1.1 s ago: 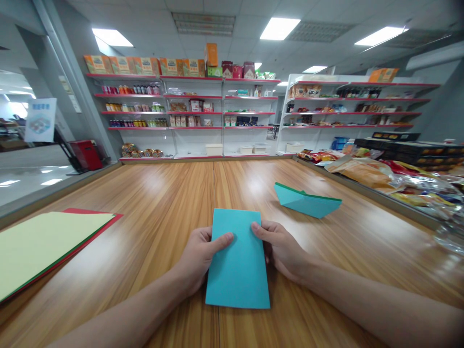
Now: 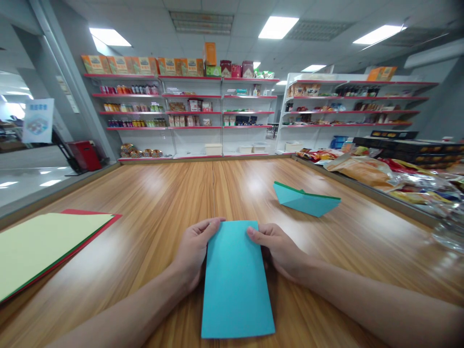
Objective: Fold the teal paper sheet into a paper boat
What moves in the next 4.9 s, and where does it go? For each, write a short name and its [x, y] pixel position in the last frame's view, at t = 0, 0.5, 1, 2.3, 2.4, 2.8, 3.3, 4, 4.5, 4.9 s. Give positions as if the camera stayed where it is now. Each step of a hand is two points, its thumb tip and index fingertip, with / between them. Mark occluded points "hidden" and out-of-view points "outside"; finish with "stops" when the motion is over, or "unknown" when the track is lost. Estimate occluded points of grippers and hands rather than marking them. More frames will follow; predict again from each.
folded teal paper sheet: [236, 277] [236, 250] [232, 235] [240, 214] [240, 217] [243, 218] [242, 222] [238, 224] [244, 222] [239, 223]
left hand: [224, 221]/[228, 224] [226, 224]/[232, 225] [217, 216]/[219, 230] [241, 236]/[245, 256] [241, 237]/[245, 260] [242, 241]/[243, 261] [222, 223]/[224, 255] [245, 244]/[246, 278] [255, 253]/[258, 284] [254, 253]/[239, 273]
right hand: [249, 229]/[250, 248] [248, 235]/[237, 234] [249, 235]/[248, 251] [247, 233]/[252, 258] [247, 236]/[253, 263] [246, 239]/[253, 264] [245, 242]/[255, 268] [248, 253]/[256, 280] [248, 247]/[251, 277] [260, 215]/[272, 238]

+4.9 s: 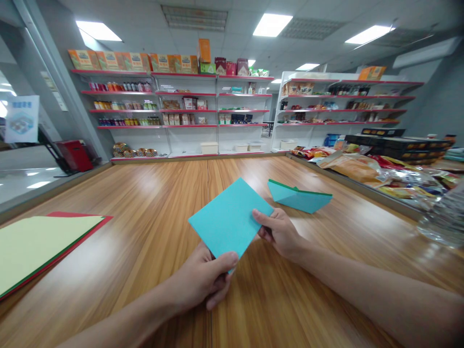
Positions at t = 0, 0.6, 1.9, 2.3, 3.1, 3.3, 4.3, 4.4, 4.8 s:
folded teal paper sheet: [231, 221] [239, 212] [225, 224] [228, 240] [232, 241] [230, 238] [238, 218] [237, 221] [231, 216]
right hand: [253, 212]/[265, 235] [240, 237]/[252, 276] [260, 203]/[250, 208] [247, 230]/[243, 216] [243, 229]/[248, 248] [240, 238]/[246, 253] [245, 228]/[244, 231] [245, 228]/[241, 229] [239, 236]/[242, 245]

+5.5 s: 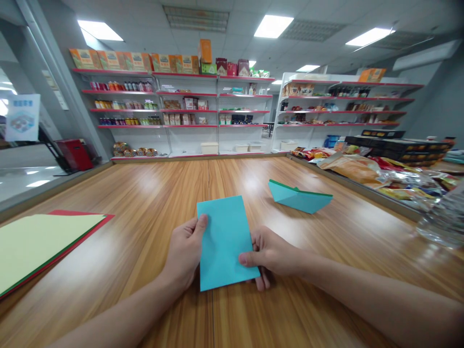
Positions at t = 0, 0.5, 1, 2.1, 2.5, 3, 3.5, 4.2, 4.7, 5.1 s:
folded teal paper sheet: [226, 243] [224, 256] [231, 236] [238, 214] [235, 219] [228, 239] [227, 245] [225, 255] [224, 257] [227, 242]
left hand: [208, 216]/[213, 228] [197, 211]/[206, 225] [217, 220]/[209, 248] [222, 228]/[212, 272] [219, 226]/[203, 257] [214, 226]/[193, 255] [206, 220]/[195, 251] [197, 214]/[204, 232] [196, 212]/[205, 223] [212, 219]/[209, 244]
right hand: [237, 262]/[251, 276] [238, 275]/[255, 287] [244, 251]/[251, 262] [246, 230]/[250, 242] [243, 239]/[248, 249] [242, 253]/[251, 266] [244, 260]/[250, 273] [238, 270]/[251, 281] [238, 270]/[249, 280] [241, 256]/[248, 267]

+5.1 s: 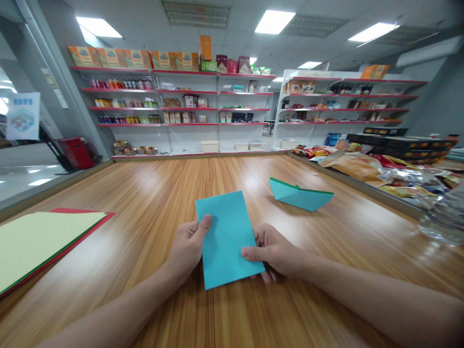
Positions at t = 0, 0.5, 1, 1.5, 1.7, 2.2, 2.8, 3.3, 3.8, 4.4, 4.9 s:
folded teal paper sheet: [228, 239] [233, 228] [231, 240] [234, 246] [236, 246] [235, 251] [231, 267] [232, 272] [234, 267] stops
left hand: [213, 216]/[210, 241] [225, 227]/[220, 247] [218, 221]/[218, 233] [226, 228]/[226, 228] [208, 213]/[211, 222] [224, 224]/[229, 229] [214, 215]/[213, 235] [210, 215]/[210, 237] [217, 219]/[209, 243] [218, 218]/[227, 223] [218, 216]/[227, 226]
right hand: [242, 253]/[249, 263] [241, 236]/[247, 252] [239, 243]/[247, 260] [240, 242]/[232, 244] [241, 240]/[234, 244] [240, 244]/[236, 251] [242, 235]/[247, 251] [239, 241]/[238, 222] [241, 234]/[247, 218] [240, 244]/[238, 227] [237, 251]/[235, 250]

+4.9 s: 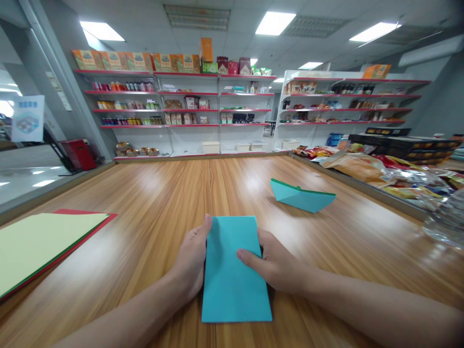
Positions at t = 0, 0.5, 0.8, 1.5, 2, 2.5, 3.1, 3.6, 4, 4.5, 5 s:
folded teal paper sheet: [235, 269] [236, 263] [240, 261] [233, 281] [244, 255] [237, 264] [239, 229] [243, 255] [234, 239] [231, 237] [235, 250]
left hand: [219, 218]/[228, 228] [224, 221]/[230, 221] [229, 227]/[233, 220] [219, 217]/[227, 234] [244, 244]/[238, 241] [231, 230]/[232, 246] [237, 236]/[229, 243] [241, 245]/[250, 238] [237, 240]/[229, 234] [240, 236]/[227, 247] [238, 236]/[227, 250]
right hand: [238, 253]/[236, 252] [240, 248]/[236, 241] [242, 239]/[235, 229] [244, 270]/[220, 233] [254, 247]/[243, 208] [245, 245]/[235, 218] [249, 228]/[239, 225] [244, 236]/[239, 214] [245, 240]/[255, 242] [246, 228]/[254, 235] [245, 238]/[255, 235]

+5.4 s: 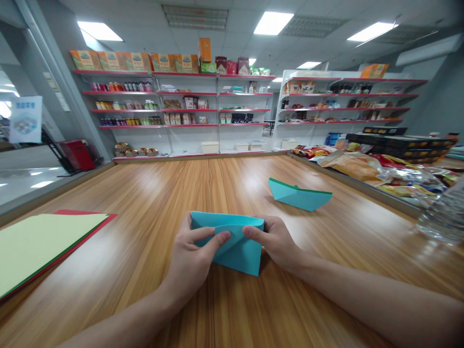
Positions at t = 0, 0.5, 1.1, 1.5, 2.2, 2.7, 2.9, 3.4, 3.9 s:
left hand: [230, 229]/[216, 253] [227, 230]/[222, 248] [224, 228]/[221, 249] [223, 228]/[218, 252] [224, 229]/[219, 256] [224, 230]/[218, 257] [222, 229]/[216, 256] [223, 229]/[219, 257] [225, 230]/[219, 244]
right hand: [244, 229]/[244, 236] [247, 226]/[249, 241] [256, 217]/[266, 240] [249, 225]/[260, 243] [249, 226]/[262, 245] [251, 223]/[264, 244] [248, 228]/[262, 247] [253, 221]/[268, 244] [251, 224]/[270, 244]

